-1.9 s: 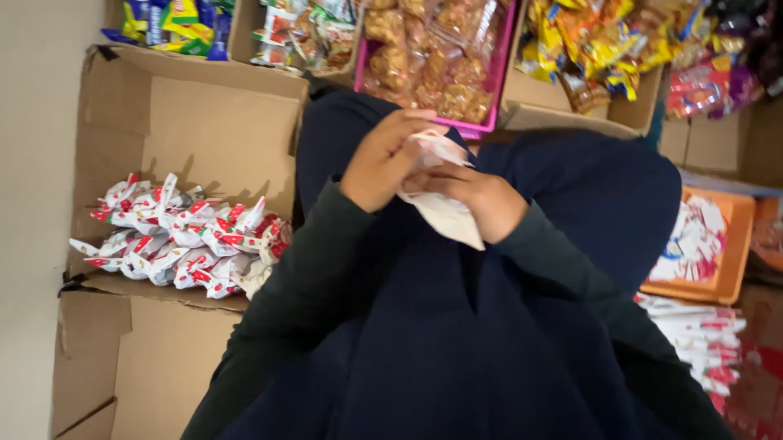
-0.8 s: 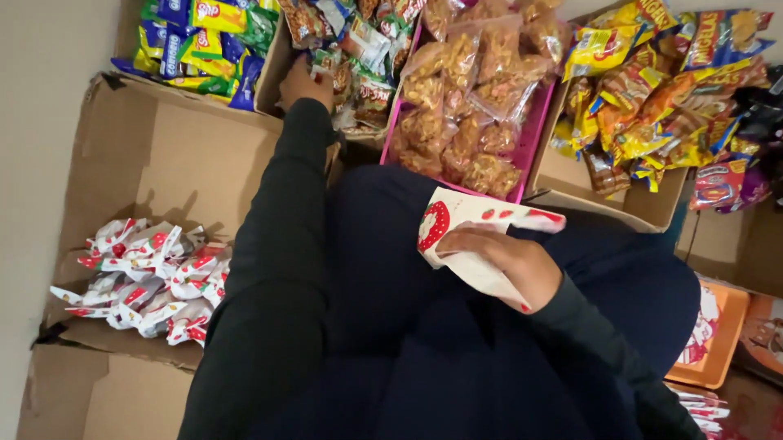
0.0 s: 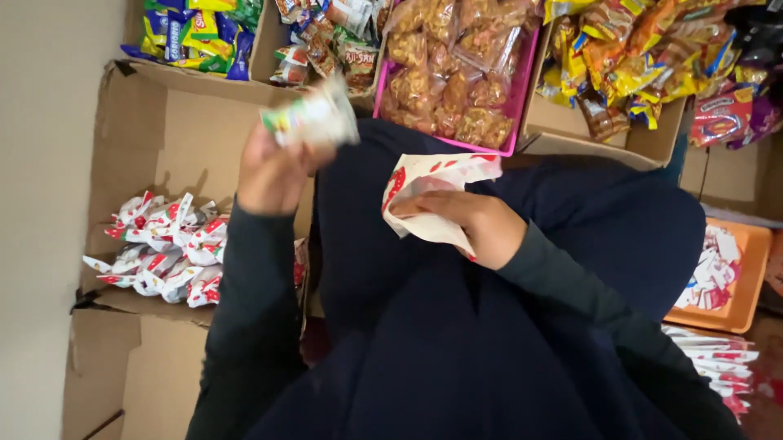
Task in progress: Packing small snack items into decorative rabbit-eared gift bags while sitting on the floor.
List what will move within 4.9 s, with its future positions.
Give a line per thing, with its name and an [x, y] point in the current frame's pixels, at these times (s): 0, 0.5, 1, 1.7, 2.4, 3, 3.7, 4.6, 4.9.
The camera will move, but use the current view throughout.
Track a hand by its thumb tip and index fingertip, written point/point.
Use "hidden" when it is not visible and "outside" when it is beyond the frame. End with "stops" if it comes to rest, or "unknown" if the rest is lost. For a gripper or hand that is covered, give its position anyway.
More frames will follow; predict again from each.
strawberry-print rabbit-ear gift bag: [426, 196] [405, 214] [404, 226] [400, 218] [404, 232] [408, 220] [409, 178] [400, 196] [399, 197]
green and white snack packet: [311, 120] [402, 226] hidden hidden hidden hidden hidden hidden hidden
blue wrapped snack bar: [240, 55] [240, 55] [240, 55] [240, 55] [240, 55] [240, 55] [254, 53] [269, 81] [295, 188]
left hand: [301, 144]/[288, 115] [375, 246]/[383, 222] [397, 210]/[352, 124] [399, 191]/[408, 165] [391, 227]/[411, 168] [400, 184]/[420, 169] [268, 78]/[235, 51] [252, 95]/[241, 72] [275, 181]/[245, 144]
right hand: [415, 229]/[403, 205] [430, 235]/[426, 230] [426, 240]/[408, 227] [433, 252]/[409, 251] [426, 250]/[417, 228] [415, 253]/[400, 230] [427, 216]/[400, 185] [422, 220]/[394, 197] [411, 216]/[387, 202]

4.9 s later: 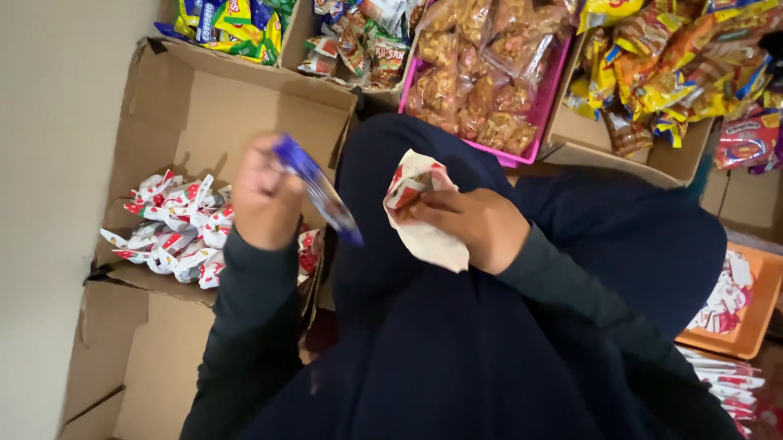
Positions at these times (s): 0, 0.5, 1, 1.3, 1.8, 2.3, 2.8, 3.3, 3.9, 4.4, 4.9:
strawberry-print rabbit-ear gift bag: [420, 205] [414, 213] [424, 243] [423, 235] [427, 234] [429, 220] [433, 223] [450, 235] [468, 197] [496, 212] [505, 229]
blue wrapped snack bar: [318, 189] [400, 221] [410, 238] [403, 233] [419, 222] [437, 210] [439, 205] [459, 233] hidden hidden hidden
left hand: [301, 182]/[274, 143] [374, 223]/[370, 209] [377, 220]/[397, 219] [387, 213]/[393, 221] [407, 217]/[412, 227] [399, 208]/[430, 191] [421, 246]/[435, 170] [447, 270]/[443, 188] [507, 232]/[457, 160] [511, 233]/[491, 203] [489, 181]/[502, 171]
right hand: [431, 225]/[408, 210] [440, 223]/[433, 223] [438, 244]/[418, 242] [438, 245]/[422, 240] [431, 250]/[419, 242] [439, 223]/[435, 227] [438, 236]/[438, 232] [537, 239]/[532, 231] [484, 195]/[485, 193] [556, 174]/[553, 172] [561, 187]/[600, 162]

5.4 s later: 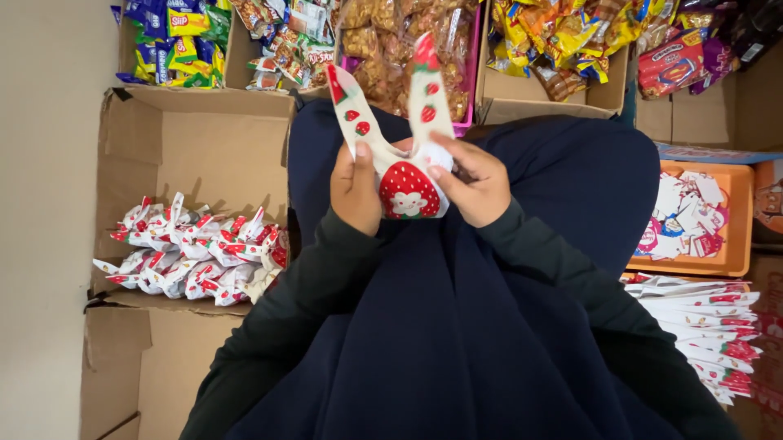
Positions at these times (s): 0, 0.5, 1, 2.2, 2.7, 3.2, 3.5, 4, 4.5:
strawberry-print rabbit-ear gift bag: [409, 181] [412, 180] [415, 187] [507, 221] [523, 217] [520, 217] [524, 216] [547, 219] [505, 206]
small white paper gift tag: hidden hidden hidden hidden hidden [612, 212] [661, 181] [657, 213] [608, 180]
left hand: [359, 146]/[367, 122] [430, 178]/[408, 153] [429, 176]/[410, 168] [514, 223]/[505, 210] [527, 221]/[517, 212] [519, 220]/[511, 210] [518, 220]/[530, 211] [533, 223]/[536, 220] [494, 198]/[507, 196]
right hand: [429, 177]/[438, 140] [444, 160]/[458, 120] [439, 175]/[444, 150] [640, 217]/[636, 228] [580, 214]/[582, 214] [638, 206]/[642, 205] [681, 202]/[678, 189] [716, 207]/[722, 181] [664, 194]/[654, 151]

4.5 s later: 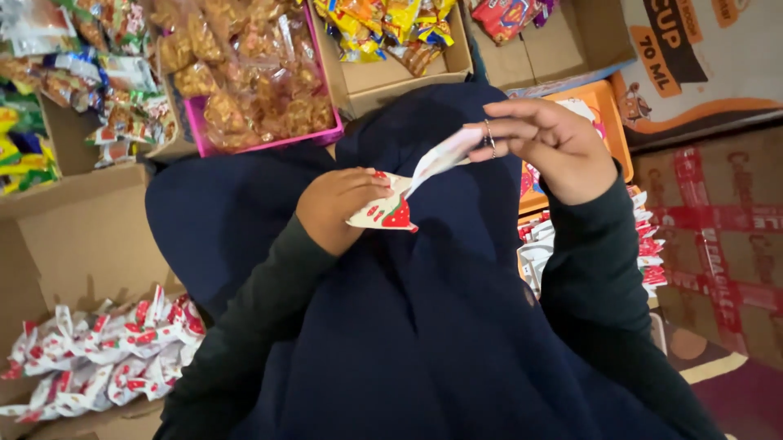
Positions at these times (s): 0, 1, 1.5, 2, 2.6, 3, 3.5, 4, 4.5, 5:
strawberry-print rabbit-ear gift bag: [391, 203] [398, 220] [397, 220] [400, 226] [396, 222] [393, 224] [387, 214] [394, 219] [404, 207] [396, 217]
small white paper gift tag: [465, 149] [467, 219] [449, 212] [453, 226] [446, 229] [443, 226] [439, 231] [442, 224] [435, 237] [432, 234]
left hand: [379, 199]/[389, 192] [398, 222]/[400, 218] [397, 220]/[398, 213] [405, 224]/[405, 216] [407, 218]/[404, 202] [409, 216]/[407, 200] [348, 178]/[371, 172] [364, 188]/[367, 167] [397, 218]/[410, 218] [377, 208]/[398, 201]
right hand: [516, 146]/[491, 110] [461, 203]/[464, 156] [462, 188]/[468, 166] [446, 210]/[437, 184] [439, 198]/[439, 144] [423, 206]/[413, 174] [414, 199]/[424, 136] [422, 188]/[411, 147] [398, 217]/[394, 197] [419, 193]/[424, 139]

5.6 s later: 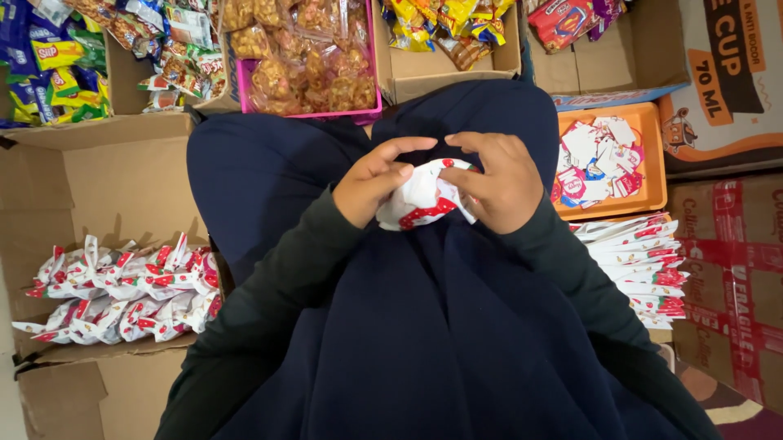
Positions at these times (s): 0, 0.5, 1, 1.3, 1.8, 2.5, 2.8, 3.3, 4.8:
strawberry-print rabbit-ear gift bag: [422, 196] [416, 199] [400, 178] [398, 179] [424, 192] [421, 190] [395, 176] [428, 183] [75, 256]
small white paper gift tag: [465, 210] hidden hidden hidden hidden [443, 210] [433, 183] hidden hidden
left hand: [409, 169]/[428, 140] [425, 174]/[428, 163] [393, 153]/[394, 133] [386, 139]/[382, 125] [431, 173]/[432, 147] [431, 183]/[427, 188] [403, 149]/[419, 161] [430, 184]/[441, 180] [31, 258]/[60, 261]
right hand: [453, 173]/[439, 175] [433, 202]/[419, 189] [420, 206]/[416, 201] [424, 202]/[417, 203] [424, 196]/[423, 188] [429, 176]/[444, 115] [429, 182]/[424, 163] [430, 219]/[451, 133] [544, 103]/[515, 103]

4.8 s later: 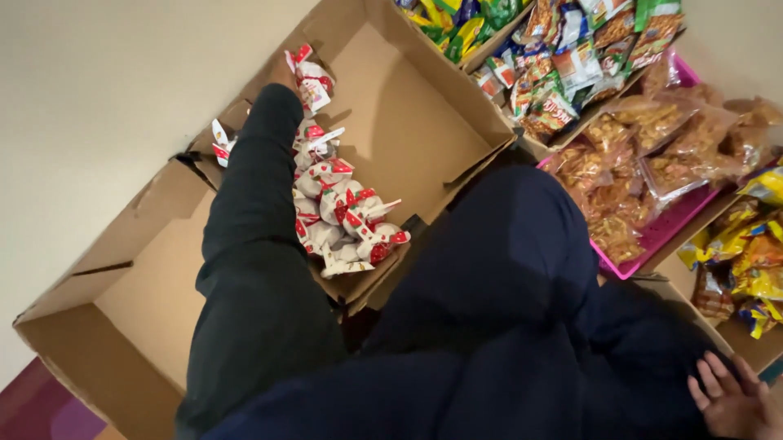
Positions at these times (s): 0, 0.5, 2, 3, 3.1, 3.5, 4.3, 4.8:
strawberry-print rabbit-ear gift bag: [311, 83] [316, 74] [339, 70] stops
left hand: [280, 50]/[294, 72] [301, 72]/[295, 46] outside [516, 150]/[515, 133] [517, 151]/[517, 134] [519, 149]/[520, 130] [531, 155]/[535, 132] [672, 298]/[674, 295]
right hand: [764, 385]/[738, 356] [761, 379]/[736, 350] outside outside outside outside outside outside

